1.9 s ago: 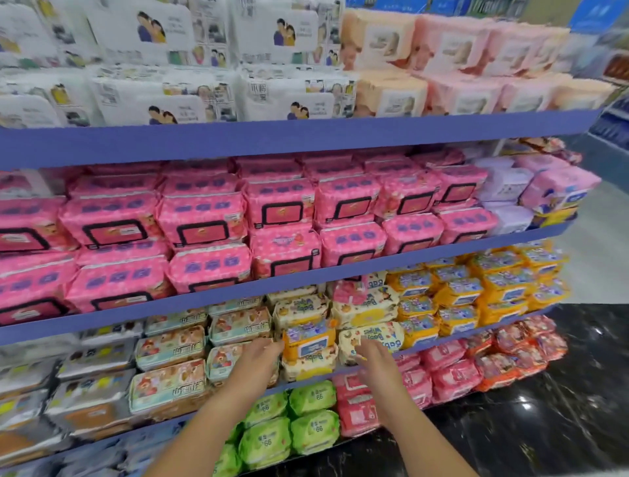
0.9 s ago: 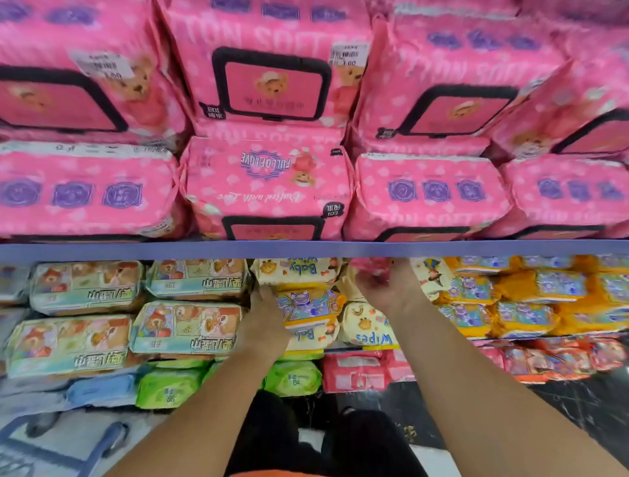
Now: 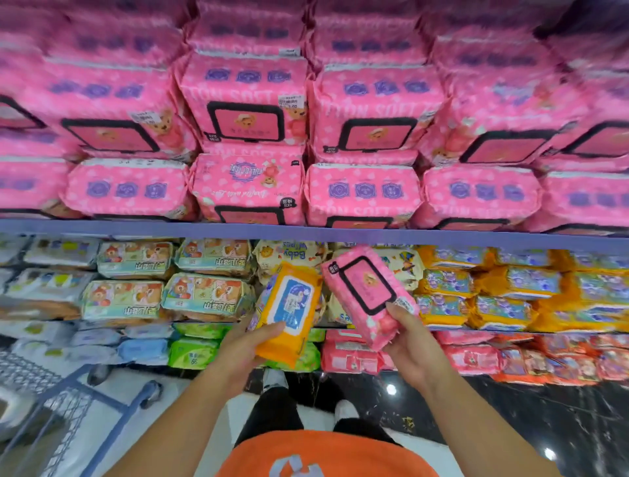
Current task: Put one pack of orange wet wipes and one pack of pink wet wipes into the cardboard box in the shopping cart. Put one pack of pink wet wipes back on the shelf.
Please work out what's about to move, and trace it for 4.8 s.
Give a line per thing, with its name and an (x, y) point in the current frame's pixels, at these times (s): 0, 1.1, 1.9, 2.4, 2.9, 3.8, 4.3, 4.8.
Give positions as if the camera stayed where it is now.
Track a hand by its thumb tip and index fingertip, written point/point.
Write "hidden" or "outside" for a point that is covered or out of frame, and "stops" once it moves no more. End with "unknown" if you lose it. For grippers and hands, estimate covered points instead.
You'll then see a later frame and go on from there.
orange wet wipes pack: (289, 313) outside outside outside outside hidden hidden hidden
bright pink wipes pack with black-rimmed lid: (369, 293) outside outside outside outside outside stops
left hand: (288, 328)/(279, 314) outside outside outside outside outside unknown
right hand: (381, 304)/(372, 306) outside outside outside outside outside unknown

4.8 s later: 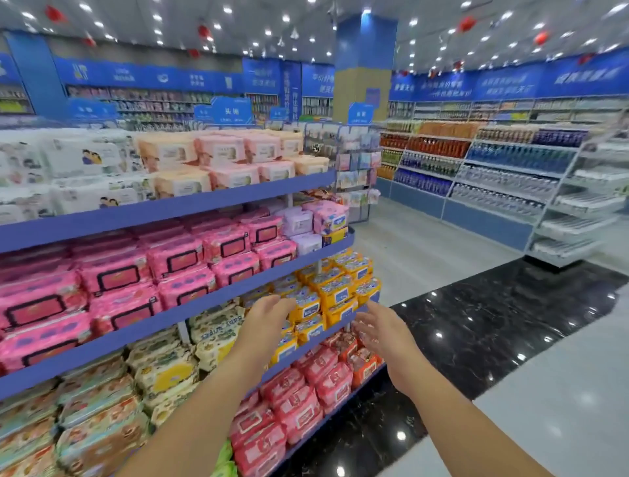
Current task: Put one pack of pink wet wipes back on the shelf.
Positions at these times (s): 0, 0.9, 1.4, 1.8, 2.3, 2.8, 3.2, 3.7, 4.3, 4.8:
left hand: (292, 288)/(284, 288) (265, 190)/(256, 192) (285, 265)/(280, 270) (304, 299)/(302, 305) (199, 412)/(196, 417) outside unknown
right hand: (367, 296)/(361, 298) (304, 197)/(300, 200) (315, 252)/(312, 256) (338, 280)/(335, 288) (265, 356)/(263, 364) outside outside unknown

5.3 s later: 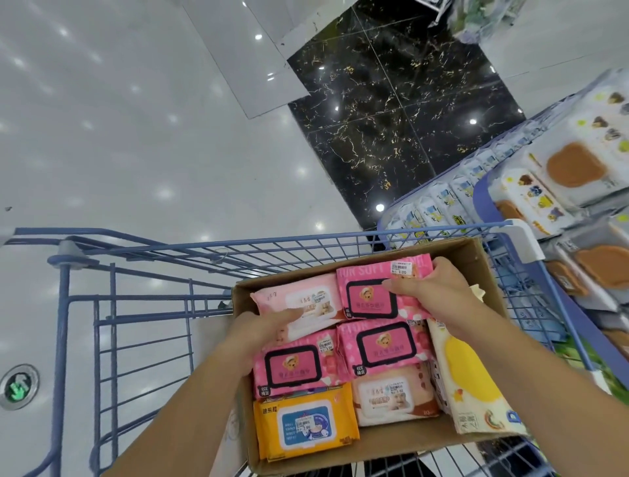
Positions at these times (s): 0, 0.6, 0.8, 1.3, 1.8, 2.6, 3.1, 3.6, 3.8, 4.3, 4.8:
pale pink wipes pack with white lid: (299, 307) (324, 287) (521, 278) hidden hidden hidden hidden hidden hidden hidden hidden
bright pink wipes pack with black-rimmed lid: (383, 291) (588, 337) outside hidden hidden outside outside stops
left hand: (301, 306)/(281, 319) (330, 307)/(314, 297) (571, 346)/(461, 263) unknown
right hand: (379, 286)/(404, 273) outside outside unknown

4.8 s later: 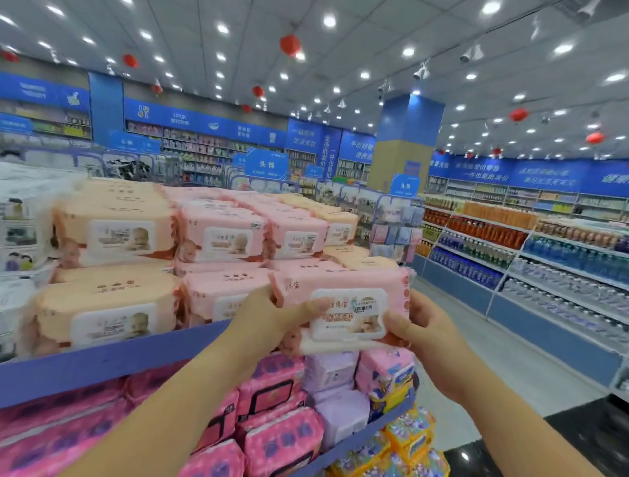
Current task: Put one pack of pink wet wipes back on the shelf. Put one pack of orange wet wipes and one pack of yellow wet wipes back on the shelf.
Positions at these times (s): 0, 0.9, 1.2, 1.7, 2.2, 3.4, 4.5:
pale pink wipes pack with white lid: (342, 310) (307, 246) (313, 246) stops
left hand: (325, 303)/(312, 303) (314, 242)/(285, 242) (317, 243)/(299, 247) (261, 293)/(229, 289) unknown
right hand: (382, 318)/(381, 289) (332, 253)/(326, 246) (336, 249)/(329, 245) (326, 287)/(319, 269) outside unknown

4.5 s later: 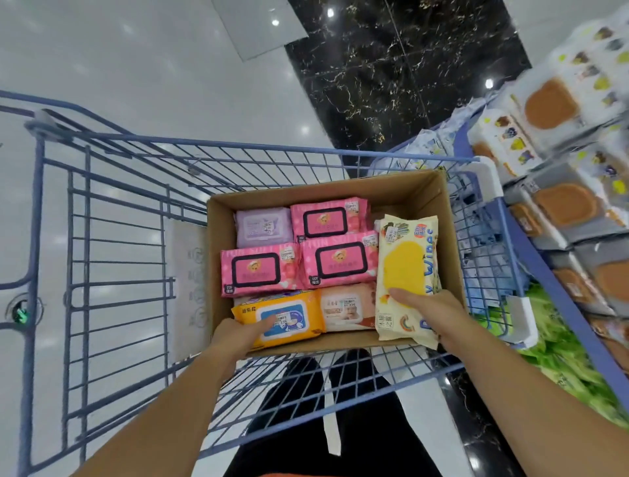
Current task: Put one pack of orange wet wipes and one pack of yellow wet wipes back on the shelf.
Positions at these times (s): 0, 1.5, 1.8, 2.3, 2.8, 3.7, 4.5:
orange wet wipes pack: (279, 321) hidden outside outside outside outside outside
yellow baby wipes pack: (407, 278) hidden hidden outside outside hidden outside

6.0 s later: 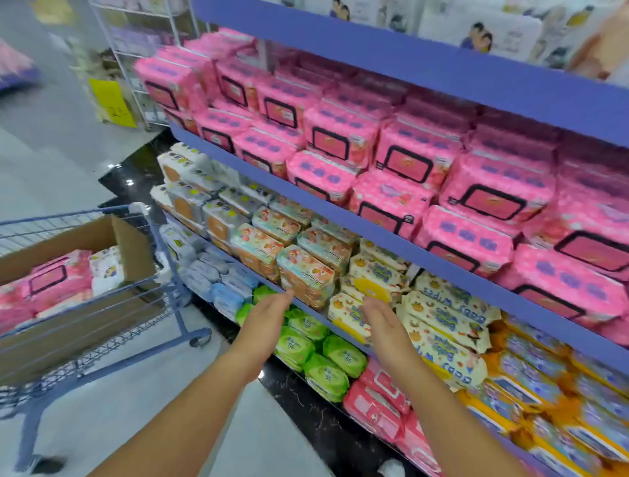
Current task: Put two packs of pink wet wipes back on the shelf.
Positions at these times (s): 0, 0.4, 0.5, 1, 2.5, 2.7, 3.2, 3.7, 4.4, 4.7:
bright pink wipes pack with black-rimmed lid: (54, 282) (54, 282) (54, 282) (54, 282) (53, 288) (44, 287) (30, 261) (39, 202) (185, 146) (221, 114)
bright pink wipes pack with black-rimmed lid: (10, 303) (10, 303) (10, 303) (10, 303) outside outside outside outside (135, 124) (185, 93)
left hand: (278, 288)/(281, 290) (48, 290)/(68, 290) (7, 292)/(33, 292) outside outside outside outside outside (82, 105)/(90, 85) (146, 74)/(144, 39)
right hand: (354, 295)/(351, 291) (155, 261)/(166, 258) (121, 256)/(135, 251) (31, 244)/(43, 250) (47, 291)/(78, 277) (40, 290)/(65, 274) (24, 265)/(56, 253) (19, 209)/(73, 211) (167, 146)/(230, 137) (209, 128)/(251, 110)

